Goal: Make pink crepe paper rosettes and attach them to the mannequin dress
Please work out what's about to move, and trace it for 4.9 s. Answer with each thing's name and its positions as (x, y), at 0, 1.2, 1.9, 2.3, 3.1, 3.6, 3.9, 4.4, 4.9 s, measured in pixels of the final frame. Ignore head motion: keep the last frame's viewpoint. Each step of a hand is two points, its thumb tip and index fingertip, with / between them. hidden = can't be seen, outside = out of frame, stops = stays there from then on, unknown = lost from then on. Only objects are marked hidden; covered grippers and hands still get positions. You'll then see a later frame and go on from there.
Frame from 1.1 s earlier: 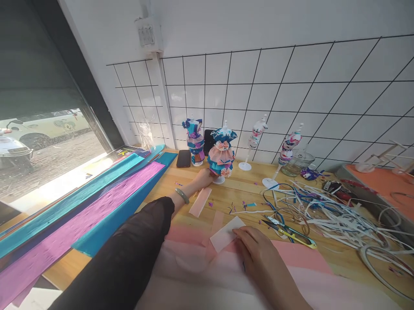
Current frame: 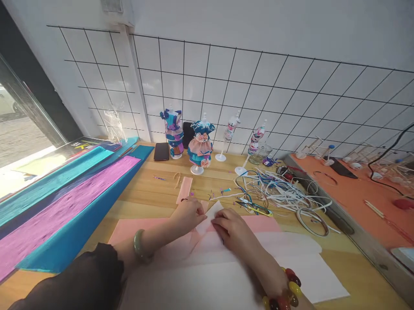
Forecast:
white paper strip: (210, 218) (217, 221) (215, 221) (214, 222) (212, 222) (205, 208) (205, 210) (209, 240) (201, 206)
pink crepe paper strip: (204, 207) (204, 207) (204, 207) (204, 207) (204, 207) (204, 207) (204, 207) (204, 207) (213, 224)
left hand: (205, 217)/(202, 219) (214, 224)/(215, 212) (214, 224)/(203, 220) (213, 223)/(211, 220) (211, 213)/(208, 217) (214, 208)/(220, 226) (210, 205)/(212, 212) (216, 236)/(217, 242) (206, 197)/(204, 202)
right hand: (215, 223)/(209, 224) (219, 217)/(217, 217) (222, 215)/(219, 219) (222, 215)/(219, 220) (220, 216)/(218, 216) (221, 222)/(212, 214) (217, 225)/(205, 222) (219, 218)/(215, 210) (216, 214)/(213, 213)

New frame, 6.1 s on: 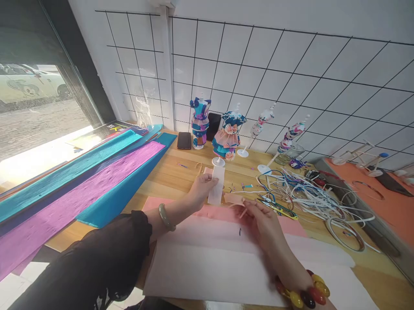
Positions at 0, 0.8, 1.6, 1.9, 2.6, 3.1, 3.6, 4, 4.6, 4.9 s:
white paper strip: (217, 185) (226, 208) (227, 208) (226, 210) (225, 215) (229, 204) (228, 210) stops
pink crepe paper strip: (235, 199) (263, 186) (241, 216) (239, 214) (236, 210) (239, 203) (237, 207) stops
left hand: (219, 180)/(218, 181) (235, 203)/(232, 202) (235, 202)/(235, 205) unknown
right hand: (244, 202)/(241, 205) (268, 202)/(268, 199) (247, 208)/(251, 197) (247, 210)/(242, 201) (237, 211)/(233, 206) (241, 207)/(241, 215) (237, 207)/(238, 213) (237, 207)/(237, 212) stops

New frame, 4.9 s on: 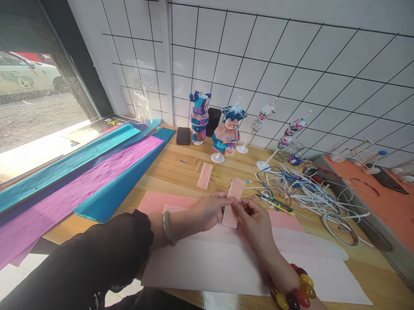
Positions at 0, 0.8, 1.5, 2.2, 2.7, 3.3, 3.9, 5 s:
white paper strip: (229, 203) (233, 214) (237, 215) (237, 214) (237, 214) (234, 217) (229, 220) (227, 216)
pink crepe paper strip: (234, 202) (233, 214) (238, 215) (238, 215) (237, 214) (235, 217) (230, 222) (228, 216)
left hand: (238, 200)/(238, 203) (240, 208)/(245, 214) (245, 221)/(250, 223) (245, 223)/(249, 222) (244, 225)/(249, 223) (246, 219)/(246, 220) (242, 216)/(234, 217) (239, 204)/(234, 209)

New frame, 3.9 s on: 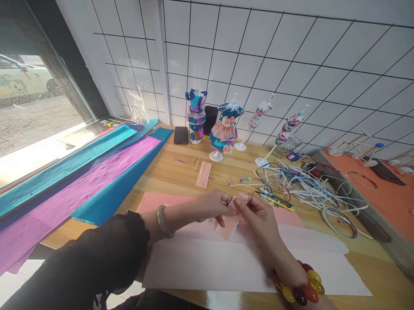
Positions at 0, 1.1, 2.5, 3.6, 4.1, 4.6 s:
white paper strip: (229, 219) (227, 214) (228, 204) (229, 206) (230, 205) (232, 212)
pink crepe paper strip: (230, 220) (228, 214) (229, 204) (230, 206) (230, 205) (232, 212)
small black snips: (264, 194) (268, 194) (243, 202) (241, 201) (245, 193) (237, 184)
left hand: (242, 214)/(234, 215) (238, 202)/(234, 207) (236, 195)/(230, 204) (238, 197)/(231, 206) (239, 196)/(229, 201) (245, 204)/(240, 209)
right hand: (238, 201)/(236, 205) (273, 200)/(270, 193) (245, 198)/(241, 211) (242, 198)/(244, 212) (249, 195)/(246, 195) (241, 199)/(238, 202)

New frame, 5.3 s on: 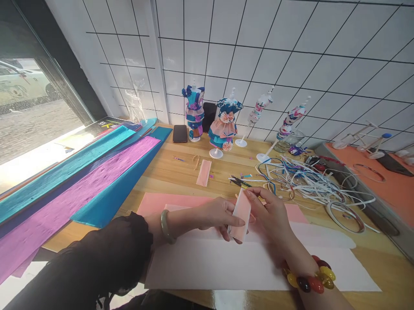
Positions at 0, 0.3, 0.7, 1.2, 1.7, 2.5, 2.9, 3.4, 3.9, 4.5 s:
white paper strip: (241, 216) (240, 212) (225, 185) (225, 186) (226, 188) (229, 185) (227, 187) (229, 187) stops
pink crepe paper strip: (241, 216) (239, 212) (225, 185) (225, 186) (227, 188) (229, 185) (228, 186) (230, 186) (233, 184) (232, 184)
left hand: (250, 226)/(250, 231) (249, 219)/(248, 225) (235, 190)/(232, 195) (233, 193)/(234, 195) (233, 194)/(235, 197) (234, 207)/(239, 200) (234, 208)/(239, 201) (235, 206)/(240, 198) (239, 210)/(242, 192) (241, 209)/(238, 201)
right hand: (248, 193)/(244, 194) (249, 192)/(246, 188) (239, 202)/(234, 198) (231, 210)/(226, 202) (234, 209)/(230, 206) (238, 209)/(233, 206) (237, 208)/(234, 205) (236, 205)/(235, 197) (239, 203)/(237, 195) (239, 201)/(238, 198)

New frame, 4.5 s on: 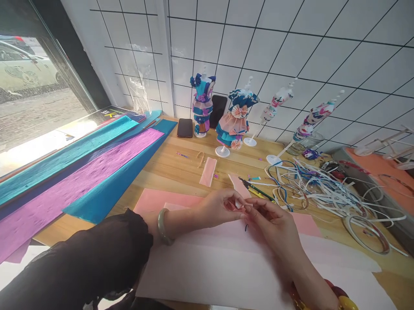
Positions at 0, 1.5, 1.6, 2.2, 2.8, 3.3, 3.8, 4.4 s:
pink crepe paper strip: (240, 187) (243, 194) (242, 194) (240, 189) (242, 193) (242, 194) (246, 195) (246, 192)
left hand: (249, 217)/(245, 207) (244, 206)/(238, 205) (244, 206)/(239, 202) (243, 206)/(244, 198) (243, 205)/(244, 200) (243, 203)/(244, 204) (243, 200)/(243, 188) (236, 202)/(241, 188)

